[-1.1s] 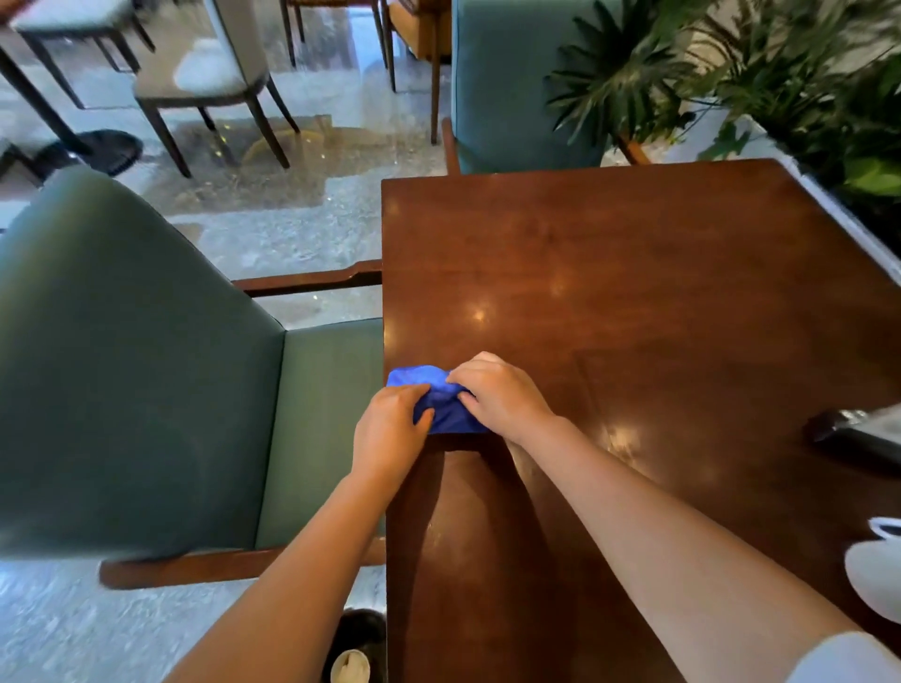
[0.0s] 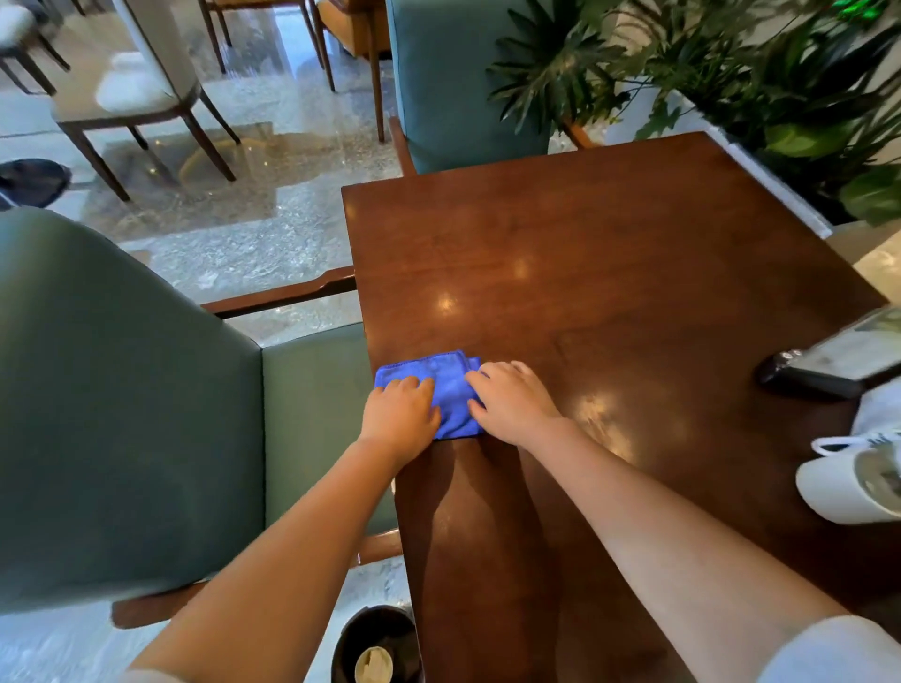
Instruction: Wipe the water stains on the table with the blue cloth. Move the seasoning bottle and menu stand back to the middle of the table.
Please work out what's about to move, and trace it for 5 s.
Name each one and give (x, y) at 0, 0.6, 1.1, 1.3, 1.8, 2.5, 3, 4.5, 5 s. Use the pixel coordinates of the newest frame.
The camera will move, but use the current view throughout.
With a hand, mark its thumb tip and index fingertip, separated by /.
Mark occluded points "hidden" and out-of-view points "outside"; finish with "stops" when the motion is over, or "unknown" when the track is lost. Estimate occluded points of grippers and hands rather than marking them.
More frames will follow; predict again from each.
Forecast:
white-lidded seasoning bottle: (856, 482) (856, 482) (853, 473) (851, 473) (775, 411) (550, 302) (555, 293) (567, 284) (567, 284)
left hand: (432, 400)/(424, 384) (700, 403)/(683, 387) (892, 514)/(893, 431) outside/(900, 437) (837, 449)/(825, 377) (571, 322)/(556, 268) (573, 312)/(555, 260) (843, 349)/(847, 289) (851, 322)/(866, 310)
right hand: (471, 395)/(469, 376) (759, 410)/(765, 396) outside outside (830, 428)/(852, 358) (572, 299)/(575, 245) (575, 287)/(577, 238) outside outside

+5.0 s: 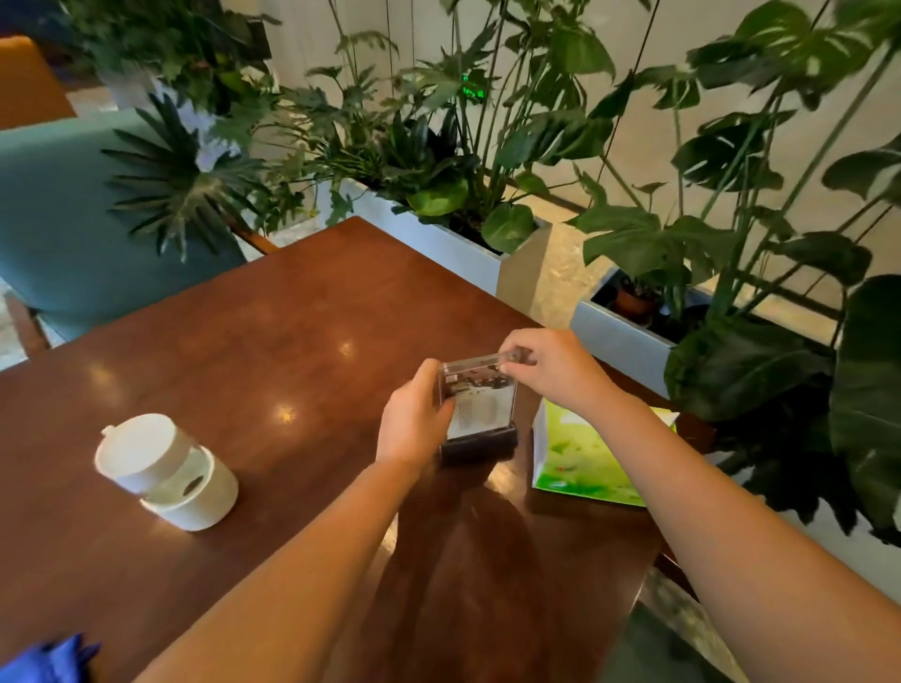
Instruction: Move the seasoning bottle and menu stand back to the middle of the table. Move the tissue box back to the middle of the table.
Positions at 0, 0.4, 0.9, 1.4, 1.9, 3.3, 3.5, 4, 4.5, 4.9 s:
clear menu stand with black base: (479, 407) (372, 413) (282, 414) (280, 397) (283, 396) (274, 399) stops
green tissue box: (588, 453) (588, 453) (588, 453) (588, 453) (588, 453) (588, 453) (588, 453) (608, 446) (601, 442) (491, 378)
left hand: (449, 397)/(449, 384) (337, 450)/(334, 431) (246, 458)/(244, 447) (251, 442)/(254, 433) (255, 439)/(259, 431) (321, 445)/(309, 430) (420, 430)/(405, 402) (584, 484)/(590, 416) (565, 459)/(583, 415) (460, 416)/(460, 371)
right hand: (504, 367)/(500, 368) (392, 368)/(390, 370) (279, 362)/(276, 361) (279, 344)/(275, 344) (283, 348)/(277, 346) (354, 371)/(352, 347) (457, 417)/(458, 393) (633, 483)/(633, 426) (630, 468)/(634, 425) (529, 389)/(519, 355)

